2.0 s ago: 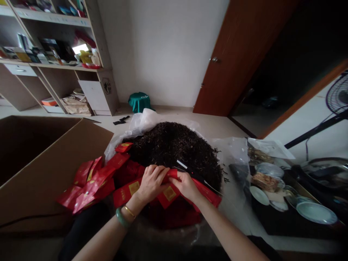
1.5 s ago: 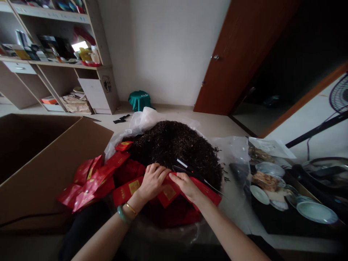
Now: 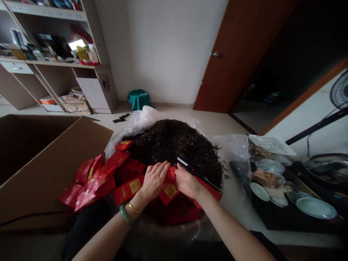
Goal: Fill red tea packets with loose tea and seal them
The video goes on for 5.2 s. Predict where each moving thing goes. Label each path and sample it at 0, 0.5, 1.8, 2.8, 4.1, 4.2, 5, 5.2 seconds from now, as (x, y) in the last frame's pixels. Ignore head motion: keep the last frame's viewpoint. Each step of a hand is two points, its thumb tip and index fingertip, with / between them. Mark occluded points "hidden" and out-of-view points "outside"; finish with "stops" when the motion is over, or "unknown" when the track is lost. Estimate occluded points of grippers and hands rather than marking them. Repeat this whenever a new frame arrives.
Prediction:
red tea packet with gold label: (169, 174) (166, 173) (156, 161) (156, 160) (156, 163) (156, 164) (157, 167) (159, 169)
left hand: (168, 178)/(170, 165) (163, 178)/(166, 164) (156, 166)/(155, 156) (157, 165)/(154, 157) (161, 167)/(155, 158) (161, 167)/(155, 158) (161, 171)/(160, 167) (164, 173)/(159, 167)
right hand: (176, 161)/(160, 169) (176, 161)/(161, 169) (173, 171)/(170, 169) (169, 167)/(168, 160) (165, 159)/(160, 156) (165, 162)/(160, 159) (157, 172)/(156, 168) (162, 159)/(160, 160)

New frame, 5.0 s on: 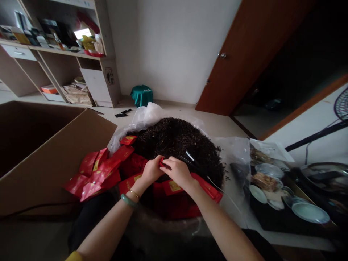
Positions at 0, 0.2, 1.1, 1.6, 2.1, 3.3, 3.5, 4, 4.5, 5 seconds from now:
red tea packet with gold label: (162, 164) (164, 166) (167, 166) (166, 170) (161, 169) (166, 171) (168, 174) (171, 176) stops
left hand: (165, 168)/(164, 164) (168, 170)/(163, 164) (170, 168)/(166, 163) (164, 162)/(164, 159) (157, 162)/(160, 159) (176, 178)/(173, 174) (176, 170)/(175, 168) (174, 164)/(174, 166) (176, 168)/(174, 168) (177, 170)/(175, 165)
right hand: (162, 168)/(161, 165) (169, 156)/(166, 157) (173, 168)/(172, 163) (170, 169)/(171, 170) (165, 170)/(167, 170) (170, 171)/(172, 174) (175, 167)/(171, 165) (177, 168)/(177, 164) (179, 166)/(180, 167) (176, 170)/(175, 170)

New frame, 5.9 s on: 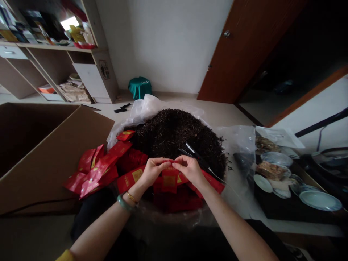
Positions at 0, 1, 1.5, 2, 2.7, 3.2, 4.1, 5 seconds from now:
red tea packet with gold label: (168, 176) (167, 174) (166, 176) (167, 177) (165, 177) (166, 177) (166, 179) (120, 149)
black handheld heat sealer: (197, 156) (195, 154) (182, 161) (178, 163) (178, 163) (178, 163) (188, 156) (188, 156)
left hand: (171, 163)/(173, 162) (176, 170)/(176, 167) (177, 173)/(176, 169) (179, 175)/(177, 173) (178, 174)/(175, 171) (178, 173)/(175, 171) (170, 160)/(165, 169) (169, 161)/(168, 157)
right hand: (172, 164)/(174, 164) (191, 157)/(193, 148) (183, 168)/(180, 154) (179, 167)/(175, 160) (179, 168)/(175, 160) (179, 168)/(175, 161) (167, 163)/(170, 164) (182, 172)/(179, 172)

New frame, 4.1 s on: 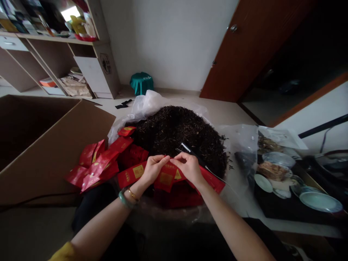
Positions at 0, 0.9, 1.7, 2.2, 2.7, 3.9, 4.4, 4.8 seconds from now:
red tea packet with gold label: (166, 175) (120, 144) stops
red tea packet with gold label: (180, 175) (177, 173) (169, 159) (171, 157) (172, 155) (174, 161) (173, 163) (171, 163)
left hand: (171, 157)/(166, 166) (170, 158)/(169, 154) (169, 156)/(170, 155) (170, 156)/(170, 154) (168, 154)/(167, 154) (170, 163)/(174, 151) (169, 166)/(175, 153) (167, 165)/(173, 153)
right hand: (168, 160)/(171, 161) (182, 169)/(180, 170) (180, 155)/(177, 144) (179, 156)/(181, 164) (180, 155)/(182, 159) (176, 156)/(170, 155) (176, 156)/(167, 157) (178, 152)/(163, 157)

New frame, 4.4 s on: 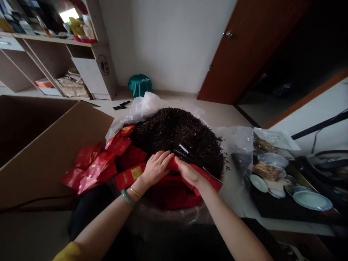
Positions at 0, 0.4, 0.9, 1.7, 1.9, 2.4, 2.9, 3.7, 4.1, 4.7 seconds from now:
red tea packet with gold label: (171, 164) (169, 164) (169, 164) (169, 163) (168, 162) (169, 161) (167, 162) (162, 164) stops
handful of dark tea leaves: hidden hidden hidden hidden hidden hidden hidden (175, 150) (174, 144) (168, 147)
left hand: (168, 167)/(173, 154) (165, 166)/(171, 154) (167, 168)/(170, 154) (166, 167)/(170, 155) (165, 166)/(169, 154) (166, 165)/(172, 155) (163, 167)/(171, 155) (157, 157)/(161, 155) (160, 153)/(163, 153) (159, 158)/(163, 157)
right hand: (174, 157)/(165, 158) (176, 153)/(161, 158) (174, 157)/(162, 157) (176, 156)/(161, 160) (180, 153)/(167, 157) (172, 172)/(168, 161) (173, 174)/(171, 156) (175, 157)/(172, 144) (174, 142)/(174, 136) (168, 152)/(166, 143)

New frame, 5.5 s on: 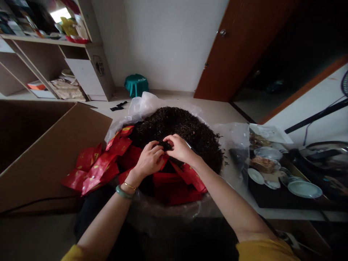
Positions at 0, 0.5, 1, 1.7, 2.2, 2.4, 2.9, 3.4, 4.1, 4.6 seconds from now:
red tea packet with gold label: (163, 162) (164, 160) (163, 163) (166, 161) (164, 156) (165, 156) (166, 159) (164, 160) (170, 162) (169, 169)
left hand: (162, 156)/(166, 156) (161, 154)/(162, 154) (164, 155)/(165, 157) (166, 160)/(170, 153) (171, 161)/(166, 158) (172, 163)/(166, 161) (174, 165)/(169, 161) (165, 149)/(166, 150) (168, 152)/(165, 154) (170, 155)/(166, 148)
right hand: (167, 151)/(162, 143) (174, 150)/(161, 147) (166, 158)/(167, 159) (169, 160)/(169, 160) (171, 159)/(166, 154) (167, 163)/(168, 161) (168, 156)/(167, 156) (169, 153)/(170, 141) (173, 152)/(174, 154) (171, 156)/(170, 156)

